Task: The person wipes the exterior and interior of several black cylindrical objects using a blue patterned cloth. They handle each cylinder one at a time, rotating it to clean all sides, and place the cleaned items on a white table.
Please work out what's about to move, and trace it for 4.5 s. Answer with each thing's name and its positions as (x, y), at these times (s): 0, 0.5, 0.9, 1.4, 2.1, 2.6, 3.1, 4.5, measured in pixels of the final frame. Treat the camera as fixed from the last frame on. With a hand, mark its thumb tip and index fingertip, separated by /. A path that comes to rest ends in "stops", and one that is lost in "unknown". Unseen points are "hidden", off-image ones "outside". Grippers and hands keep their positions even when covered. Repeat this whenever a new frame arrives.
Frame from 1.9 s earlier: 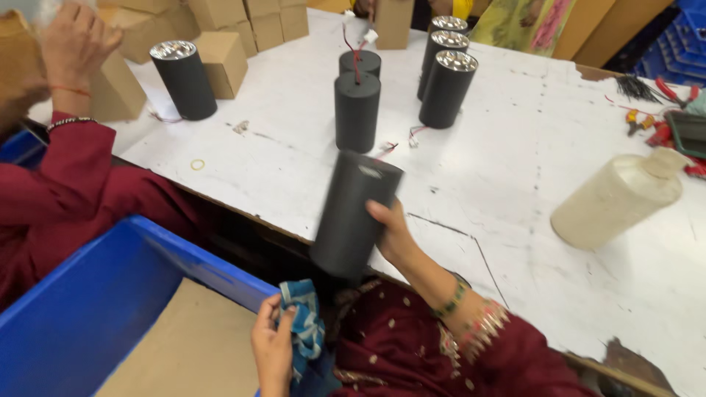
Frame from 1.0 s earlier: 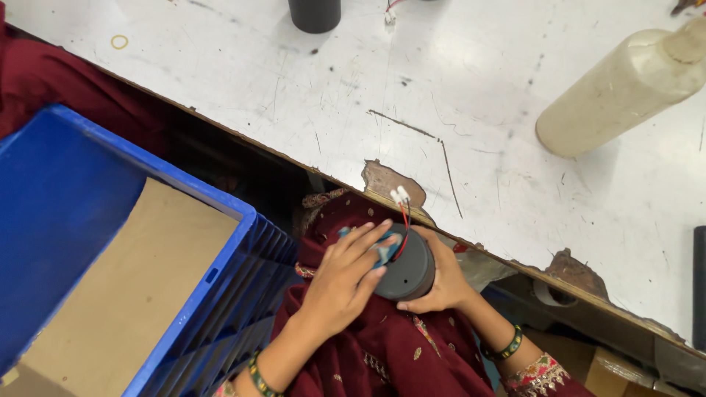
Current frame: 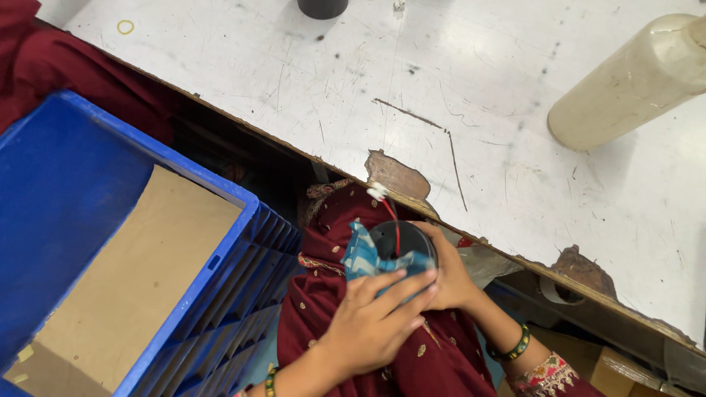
black cylindrical light fixture: (404, 251) (411, 274) (408, 265) (412, 260) (413, 257) (393, 283) (415, 259) (401, 271)
blue patterned cloth: (373, 256) (408, 247) (373, 256) (377, 238) (319, 271) (372, 261) (365, 315) (358, 331)
left hand: (414, 321)/(431, 292) (394, 256)/(406, 224) (378, 295)/(379, 243) (441, 290)/(412, 214) (283, 245)/(292, 225) (382, 212)/(375, 161) (362, 287)/(358, 246) (353, 272)/(383, 275)
right hand: (404, 298)/(412, 225) (413, 313)/(420, 229) (409, 308)/(414, 230) (406, 304)/(410, 230) (416, 290)/(421, 220) (426, 253)/(390, 234) (455, 237)/(408, 217) (459, 248)/(397, 225)

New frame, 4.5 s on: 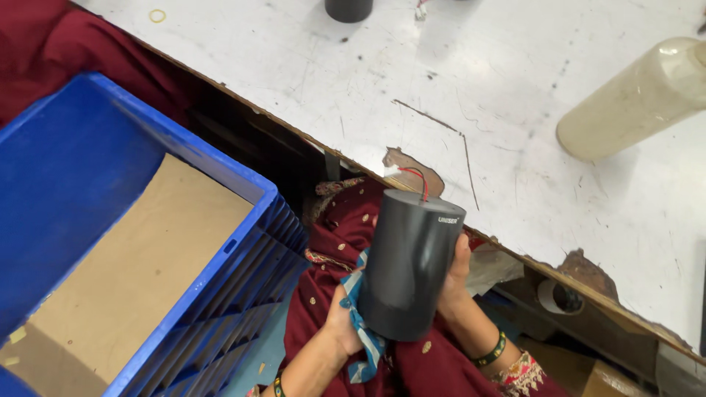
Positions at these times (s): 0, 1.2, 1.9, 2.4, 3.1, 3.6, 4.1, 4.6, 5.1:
black cylindrical light fixture: (409, 265) (394, 267) (410, 268) (401, 283) (403, 269) (399, 251) (404, 280) (394, 284) (405, 265)
blue patterned cloth: (362, 322) (348, 332) (385, 313) (368, 300) (354, 333) (375, 330) (368, 308) (358, 289) (364, 322)
left hand: (362, 264)/(388, 270) (350, 271)/(368, 261) (413, 244)/(415, 189) (386, 213)/(379, 175) (356, 271)/(369, 261) (390, 293)/(384, 242) (393, 243)/(379, 196) (361, 192)/(376, 176) (365, 277)/(363, 242)
right hand: (469, 242)/(409, 220) (452, 229)/(393, 221) (437, 236)/(391, 226) (436, 237)/(389, 230) (459, 227)/(404, 218) (446, 222)/(395, 214) (442, 238)/(390, 227) (434, 248)/(388, 239) (452, 241)/(403, 227)

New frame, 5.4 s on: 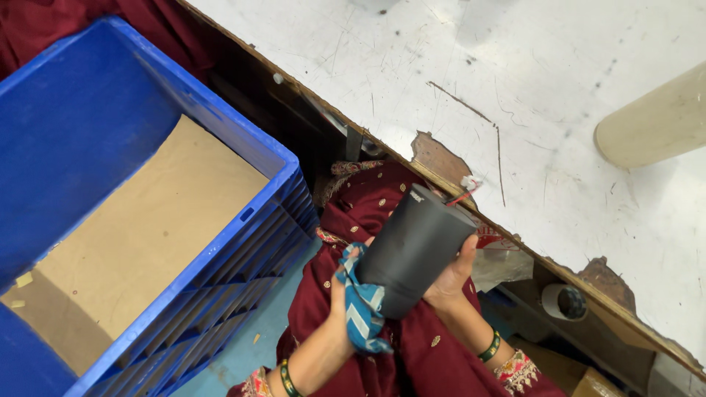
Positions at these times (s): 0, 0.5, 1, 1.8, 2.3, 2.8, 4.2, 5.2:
black cylindrical light fixture: (415, 251) (418, 249) (411, 253) (414, 272) (420, 259) (419, 281) (418, 269) (399, 245)
blue patterned cloth: (362, 303) (365, 287) (346, 312) (327, 243) (417, 264) (402, 300) (370, 260) (332, 261)
left hand: (354, 249)/(377, 240) (351, 243)/(367, 229) (338, 256)/(366, 255) (316, 217)/(301, 180) (439, 343)/(433, 259) (394, 349)/(434, 305) (367, 252)/(372, 223) (351, 251)/(339, 217)
right hand: (478, 241)/(427, 213) (486, 247)/(447, 221) (485, 261)/(445, 210) (463, 243)/(424, 228) (467, 244)/(429, 226) (466, 248)/(426, 230) (468, 248)/(428, 227) (426, 277)/(432, 222)

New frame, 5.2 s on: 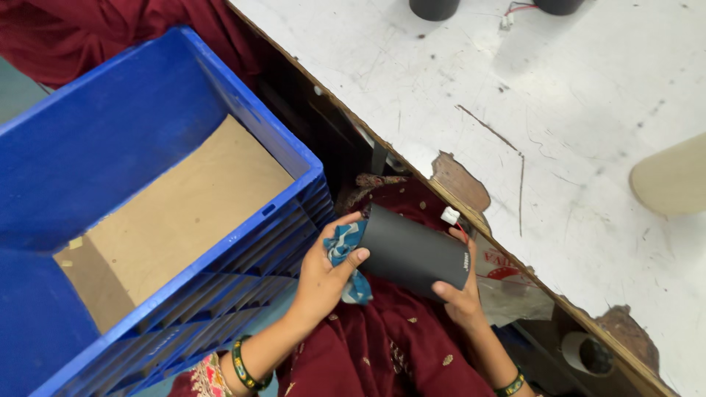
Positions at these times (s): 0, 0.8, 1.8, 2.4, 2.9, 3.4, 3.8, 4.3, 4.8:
black cylindrical light fixture: (415, 253) (425, 251) (433, 271) (437, 270) (442, 274) (438, 276) (434, 288) (450, 271) (462, 265)
blue patterned cloth: (347, 259) (352, 255) (393, 313) (391, 299) (402, 299) (356, 260) (393, 256) (405, 310) (390, 289)
left hand: (366, 252)/(359, 219) (372, 248)/(366, 221) (394, 324)/(408, 294) (395, 326)/(405, 274) (398, 324)/(404, 274) (364, 263)/(364, 249) (392, 264)/(406, 264) (397, 321)/(414, 298) (378, 290)/(393, 270)
right hand: (439, 288)/(450, 235) (463, 282)/(473, 238) (488, 263)/(451, 253) (493, 271)/(458, 257) (497, 275)/(465, 256) (491, 275)/(454, 258) (488, 283)/(455, 266) (500, 279)/(464, 255) (506, 280)/(465, 256)

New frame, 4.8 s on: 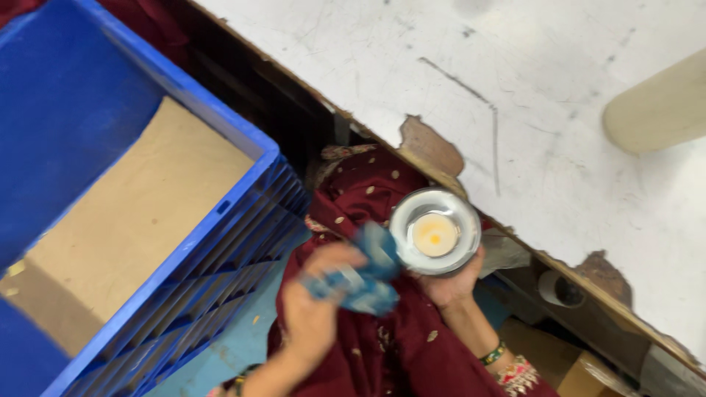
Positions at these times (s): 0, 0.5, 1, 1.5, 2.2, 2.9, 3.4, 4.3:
black cylindrical light fixture: (436, 232) (414, 254) (424, 264) (436, 261) (380, 245) (365, 258) (357, 264) (434, 230)
blue patterned cloth: (360, 276) (423, 301) (318, 270) (326, 256) (377, 296) (333, 304) (350, 197) (351, 227)
left hand: (347, 278)/(361, 255) (414, 307)/(446, 298) (304, 265)/(321, 249) (309, 243)/(313, 214) (356, 291)/(343, 239) (307, 255)/(331, 218) (327, 232)/(345, 222) (331, 193)/(351, 184)
right hand: (480, 242)/(438, 221) (466, 248)/(429, 234) (469, 247)/(433, 236) (458, 235)/(422, 227) (446, 248)/(411, 230) (402, 312)/(416, 211) (379, 323)/(390, 234) (472, 272)/(435, 207)

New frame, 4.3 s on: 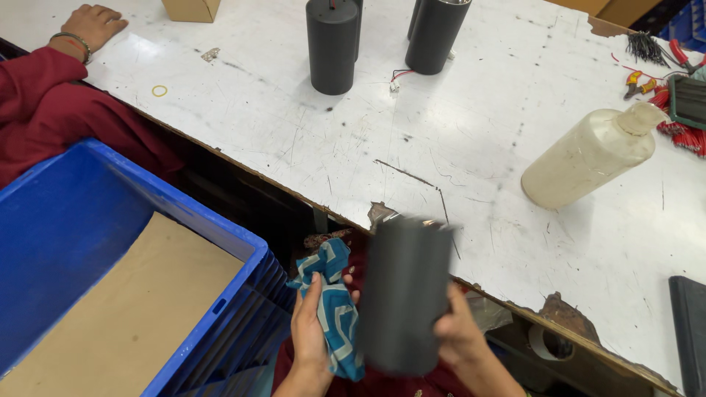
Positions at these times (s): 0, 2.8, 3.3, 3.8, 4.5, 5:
black cylindrical light fixture: (406, 296) (418, 11) stops
blue patterned cloth: (334, 307) hidden (209, 273) (200, 269) (434, 164) (423, 185)
black cylindrical light fixture: (332, 46) (332, 46) (341, 92) (432, 180) (434, 191) (431, 202)
left hand: (313, 278)/(329, 267) (241, 285)/(234, 283) (212, 267)/(197, 258) (197, 264)/(187, 252) (460, 194)/(443, 146) (466, 206)/(467, 149)
right hand: (441, 326)/(403, 275) (334, 13)/outside (316, 89)/(352, 35) (409, 198)/(456, 143) (416, 213)/(453, 156) (417, 223)/(451, 159)

